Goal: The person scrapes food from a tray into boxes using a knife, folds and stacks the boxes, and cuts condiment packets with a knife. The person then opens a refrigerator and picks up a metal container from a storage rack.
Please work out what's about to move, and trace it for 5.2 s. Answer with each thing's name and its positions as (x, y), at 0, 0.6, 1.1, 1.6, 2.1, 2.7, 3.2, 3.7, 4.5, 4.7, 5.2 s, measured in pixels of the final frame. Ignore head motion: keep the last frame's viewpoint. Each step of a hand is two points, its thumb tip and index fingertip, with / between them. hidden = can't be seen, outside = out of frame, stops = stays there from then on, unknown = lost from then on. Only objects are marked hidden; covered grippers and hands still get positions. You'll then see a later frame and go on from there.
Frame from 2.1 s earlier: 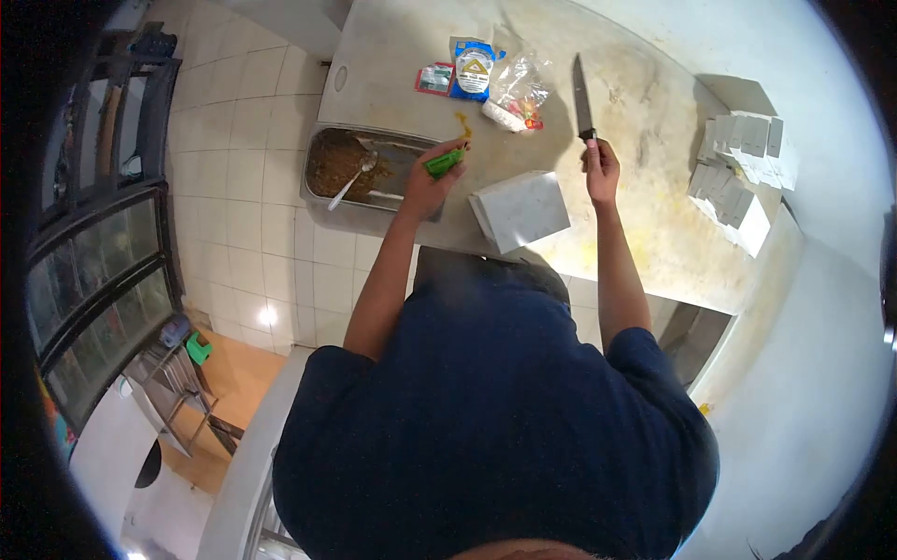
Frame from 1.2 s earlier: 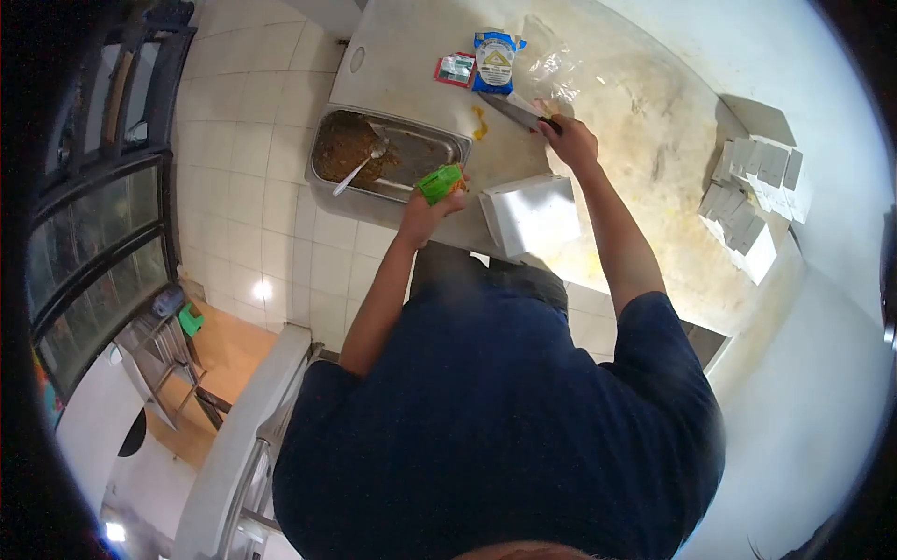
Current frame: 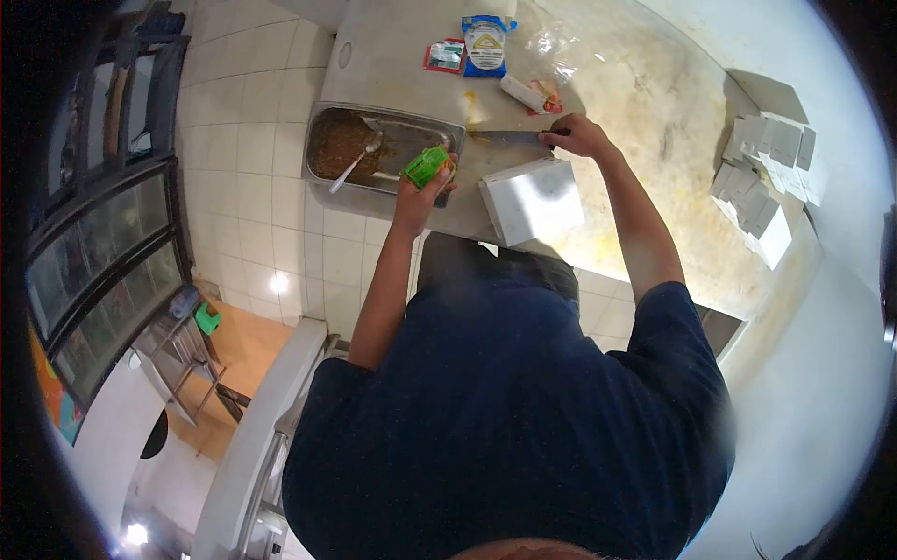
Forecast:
kitchen knife with black handle: (521, 137) (521, 131) (519, 105) (515, 115) (513, 120) (521, 126) (520, 133) (519, 133) (516, 132) (518, 142) (533, 129)
green seasoning packet: (426, 165) (423, 164) (435, 164) (463, 180) (456, 173) (475, 167) (484, 160) (487, 164) (488, 160) (488, 160) (465, 152)
left hand: (447, 171)/(446, 150) (442, 169)/(442, 150) (454, 167)/(457, 152) (474, 182)/(472, 164) (468, 176)/(473, 165) (479, 169)/(471, 146) (486, 167)/(487, 155) (487, 171)/(490, 157) (487, 166)/(488, 160) (490, 167)/(494, 160) (475, 156)/(483, 144)
right hand: (541, 138)/(555, 141) (541, 130)/(553, 134) (541, 114)/(553, 115) (536, 117)/(549, 115) (537, 120)/(547, 117) (543, 127)/(554, 125) (542, 134)/(555, 135) (543, 135)/(556, 139) (538, 132)/(550, 134) (537, 142)/(550, 143) (557, 128)/(572, 135)

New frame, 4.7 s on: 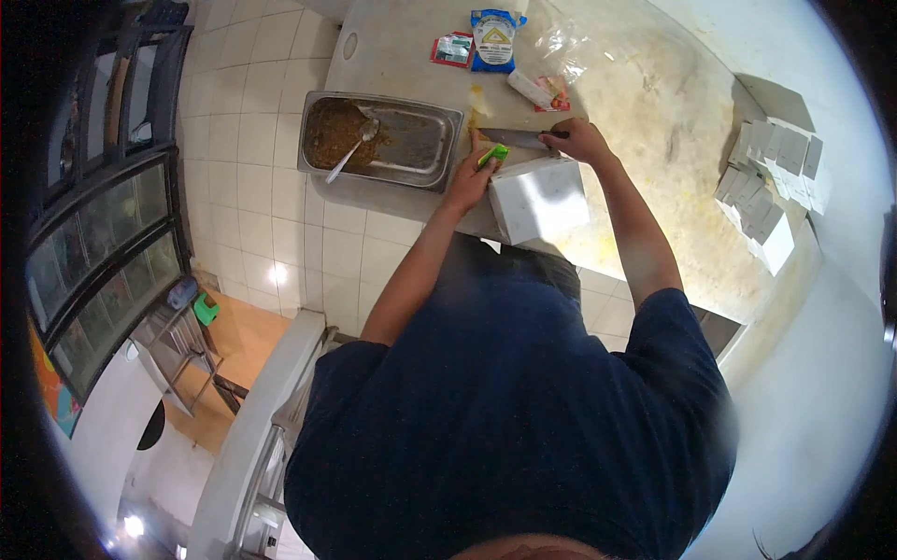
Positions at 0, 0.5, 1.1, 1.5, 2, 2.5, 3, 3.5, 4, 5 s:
kitchen knife with black handle: (523, 139) (539, 126) (556, 119) (554, 122) (555, 127) (555, 128) (560, 120) (560, 122) (563, 118) (564, 126)
green seasoning packet: (492, 155) (469, 147) (458, 139) (463, 148) (470, 147) (471, 152) (480, 152) stops
left hand: (494, 163)/(499, 156) (480, 152)/(488, 139) (480, 161)/(472, 121) (486, 166)/(469, 122) (486, 162)/(466, 117) (483, 166)/(467, 123) (486, 167)/(472, 123) (493, 174)/(478, 126) (497, 173)/(480, 127) (489, 171)/(490, 131)
right hand: (542, 139)/(555, 141) (564, 126)/(578, 133) (590, 115)/(611, 127) (590, 116)/(616, 128) (586, 124)/(612, 136) (586, 124)/(611, 133) (589, 111)/(616, 112) (589, 114)/(619, 109) (594, 111)/(619, 100) (599, 123)/(631, 133)

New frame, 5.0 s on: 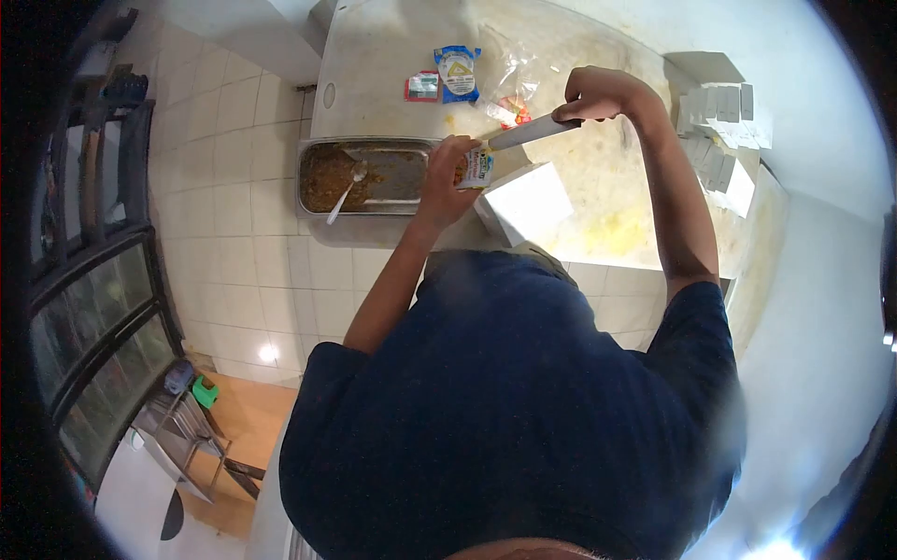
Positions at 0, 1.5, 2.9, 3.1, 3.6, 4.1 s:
kitchen knife with black handle: (540, 127) (553, 125) (558, 116) (556, 115) (569, 115) (576, 128)
green seasoning packet: (475, 168) (482, 163) (478, 150) (479, 148) (470, 139) (452, 130)
left hand: (482, 181)/(478, 144) (480, 178)/(497, 144) (480, 158)/(494, 128) (480, 156)/(494, 127) (484, 146)/(459, 102) (469, 133)/(460, 118)
right hand: (567, 118)/(593, 120) (584, 115)/(609, 118) (592, 108)/(613, 111) (589, 106)/(613, 109) (597, 111)/(614, 117) (601, 140)/(608, 148)

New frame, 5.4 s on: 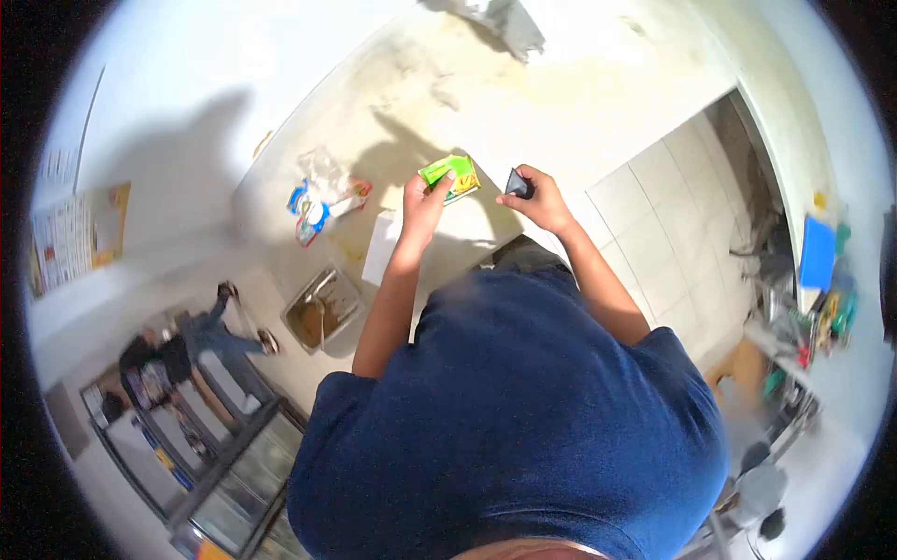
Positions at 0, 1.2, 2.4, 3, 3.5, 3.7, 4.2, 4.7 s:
kitchen knife with black handle: (517, 182) (527, 192) (462, 195) (468, 199) (531, 180) (569, 159) (657, 132) (701, 72)
green seasoning packet: (451, 176) (502, 215) (444, 228) (447, 233) (507, 212) (545, 190) (637, 156) (686, 89)
white folded food box: (383, 248) (383, 248) (398, 251) (399, 249) (448, 197) (485, 168) (570, 118) (631, 79)
left hand: (451, 174)/(452, 167) (451, 232)/(448, 204) (391, 258)/(371, 245) (384, 250)/(399, 246) (432, 192)/(439, 197) (470, 165)/(470, 171) (554, 116)/(548, 127) (616, 75)/(601, 87)
right hand: (499, 201)/(513, 190) (530, 228)/(537, 220) (472, 234)/(476, 225) (477, 236)/(480, 229) (531, 217)/(537, 210) (569, 196)/(574, 190) (652, 165)/(656, 160) (698, 98)/(701, 97)

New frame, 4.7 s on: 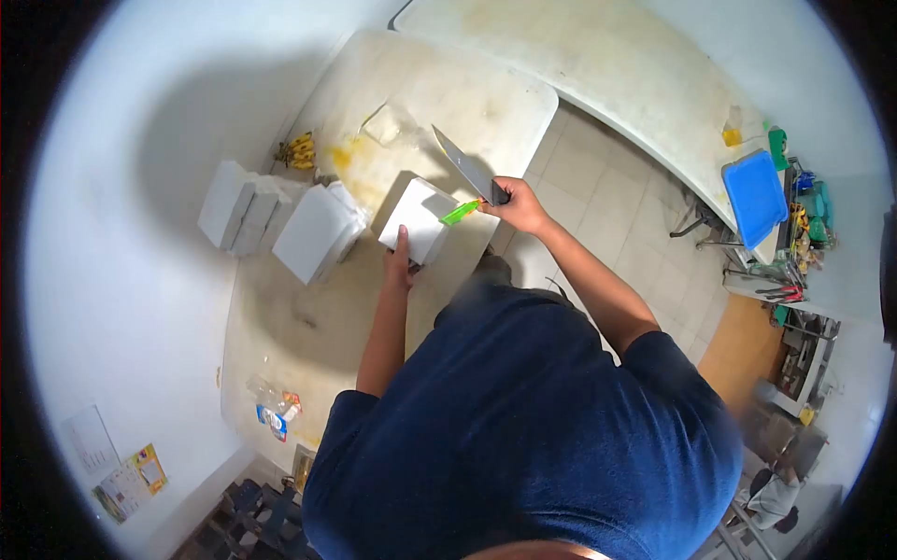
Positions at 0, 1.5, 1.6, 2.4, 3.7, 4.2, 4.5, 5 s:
kitchen knife with black handle: (471, 171) (546, 11) (553, 5) outside (581, 6) (550, 25) (546, 42) (561, 59)
green seasoning packet: (460, 211) (537, 32) (542, 26) (589, 8) (568, 21) (548, 49) (525, 69) (510, 61)
white folded food box: (419, 220) (507, 44) (512, 37) (546, 5) outside stops
left hand: (402, 228)/(406, 234) (494, 41)/(492, 52) (500, 34)/(496, 47) outside/(531, 10) (561, 1)/(553, 3) (556, 56)/(548, 47) (530, 74)/(528, 66) (529, 65)/(520, 63)
right hand: (480, 209)/(484, 202) (553, 32)/(557, 30) (557, 26)/(561, 25) (602, 13)/(607, 15) (581, 21)/(585, 22) (562, 46)/(563, 43) (567, 62)/(564, 57) (579, 83)/(579, 79)

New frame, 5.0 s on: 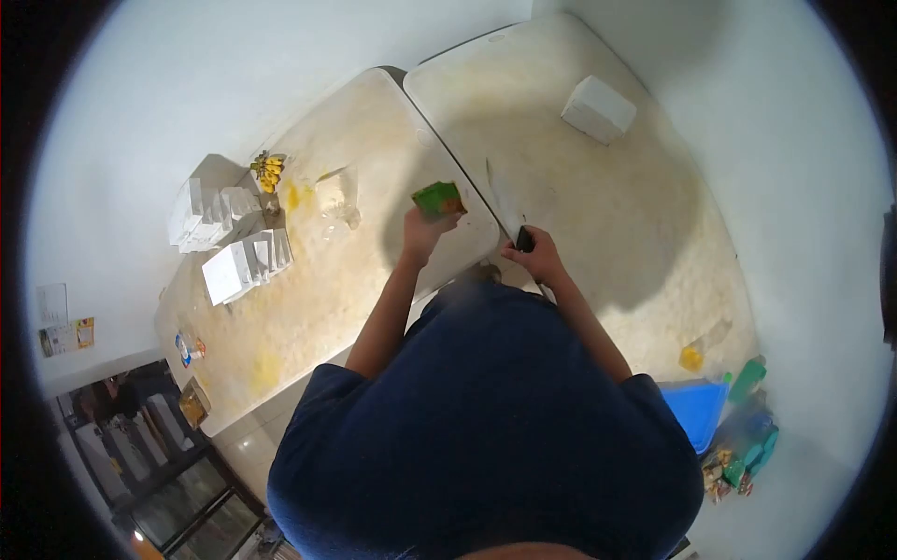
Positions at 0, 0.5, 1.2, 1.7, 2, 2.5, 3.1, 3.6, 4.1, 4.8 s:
kitchen knife with black handle: (507, 214) (481, 228) (414, 278) (324, 338) (289, 368) (265, 413) (214, 386) (192, 363) (199, 368) (204, 376)
green seasoning packet: (439, 200) (444, 230) (394, 299) (328, 350) (283, 380) (259, 422) (215, 400) (193, 376) (200, 378) (203, 381)
clear plastic bag: hidden hidden hidden (186, 335) (186, 335) (186, 335) (183, 330) (182, 368) (193, 371) (195, 376)
left hand: (454, 214)/(451, 205) (435, 238)/(432, 234) (385, 306)/(388, 300) (324, 348)/(332, 332) (285, 358)/(291, 345) (227, 381)/(228, 376) (194, 336)/(183, 324) (187, 366)/(188, 362) (198, 352)/(192, 347) (205, 349)/(198, 340)
right hand: (506, 252)/(513, 245) (479, 268)/(487, 261) (404, 312)/(419, 304) (326, 367)/(329, 366) (294, 390)/(296, 390) (268, 430)/(269, 429) (218, 402)/(217, 400) (196, 379)/(195, 377) (202, 380)/(203, 380) (204, 383)/(206, 384)

